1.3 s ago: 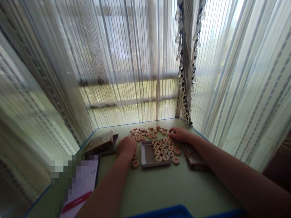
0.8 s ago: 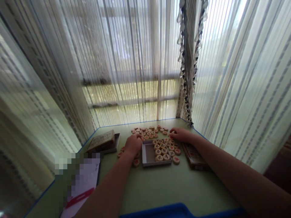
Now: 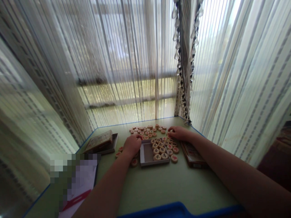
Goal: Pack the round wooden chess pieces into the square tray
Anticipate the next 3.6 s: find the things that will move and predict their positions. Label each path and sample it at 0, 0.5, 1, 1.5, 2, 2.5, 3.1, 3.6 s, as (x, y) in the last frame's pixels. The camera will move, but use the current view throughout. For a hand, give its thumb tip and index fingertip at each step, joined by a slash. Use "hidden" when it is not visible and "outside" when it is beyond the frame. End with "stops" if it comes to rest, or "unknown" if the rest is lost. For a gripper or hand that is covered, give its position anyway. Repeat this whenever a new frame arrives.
left hand: (139, 139)/(142, 139) (140, 139)/(142, 139) (142, 138)/(143, 139) (143, 138)/(143, 139) (147, 142)/(146, 138) stops

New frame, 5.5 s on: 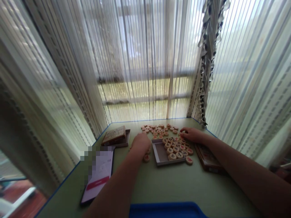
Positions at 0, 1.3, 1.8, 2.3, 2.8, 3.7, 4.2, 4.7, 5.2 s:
right hand: (180, 134)/(180, 133) (180, 134)/(180, 133) (180, 134)/(180, 133) (180, 134)/(180, 133) (180, 134)/(180, 133) (180, 134)/(180, 133) (180, 134)/(180, 133) (178, 132)/(178, 132) (171, 130)/(172, 133)

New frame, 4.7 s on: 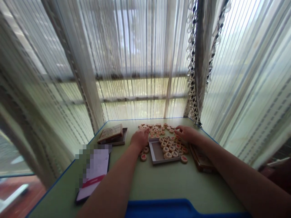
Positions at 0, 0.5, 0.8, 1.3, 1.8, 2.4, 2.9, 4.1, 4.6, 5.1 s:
left hand: (149, 130)/(147, 133) (146, 128)/(146, 133) (146, 128)/(146, 133) (146, 129)/(146, 134) (136, 125)/(142, 129) (134, 124)/(140, 128) (137, 124)/(142, 129) (141, 126)/(144, 131) stops
right hand: (174, 131)/(175, 131) (168, 130)/(169, 132) (161, 126)/(160, 123) (157, 125)/(156, 124) (151, 130)/(149, 129) (145, 130)/(141, 131) (151, 128)/(150, 126) (162, 115)/(159, 114) (158, 125)/(157, 124) (155, 129)/(156, 129)

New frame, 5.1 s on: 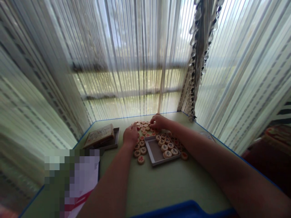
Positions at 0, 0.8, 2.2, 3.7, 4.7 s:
right hand: (150, 126)/(151, 126) (148, 131)/(148, 128) (148, 125)/(146, 125) (158, 119)/(157, 119) (156, 120)/(156, 121)

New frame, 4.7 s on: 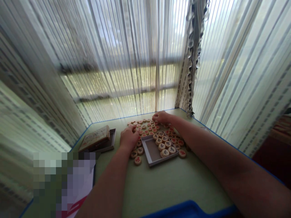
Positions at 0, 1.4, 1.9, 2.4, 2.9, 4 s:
round wooden chess piece: (155, 121) (159, 119) (158, 118) (161, 120) hidden (163, 124)
right hand: (153, 119)/(153, 120) (160, 120)/(158, 118) (158, 117)/(157, 116) (162, 121)/(160, 119) unknown

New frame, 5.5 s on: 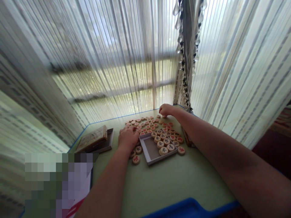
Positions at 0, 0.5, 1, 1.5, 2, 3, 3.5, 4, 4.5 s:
right hand: (162, 116)/(159, 115) (159, 114)/(159, 114) (154, 124)/(159, 123) (152, 123)/(157, 122) (149, 117)/(149, 117) (156, 120)/(155, 120) (158, 123)/(162, 121) (158, 123)/(161, 124) (158, 123)/(163, 122)

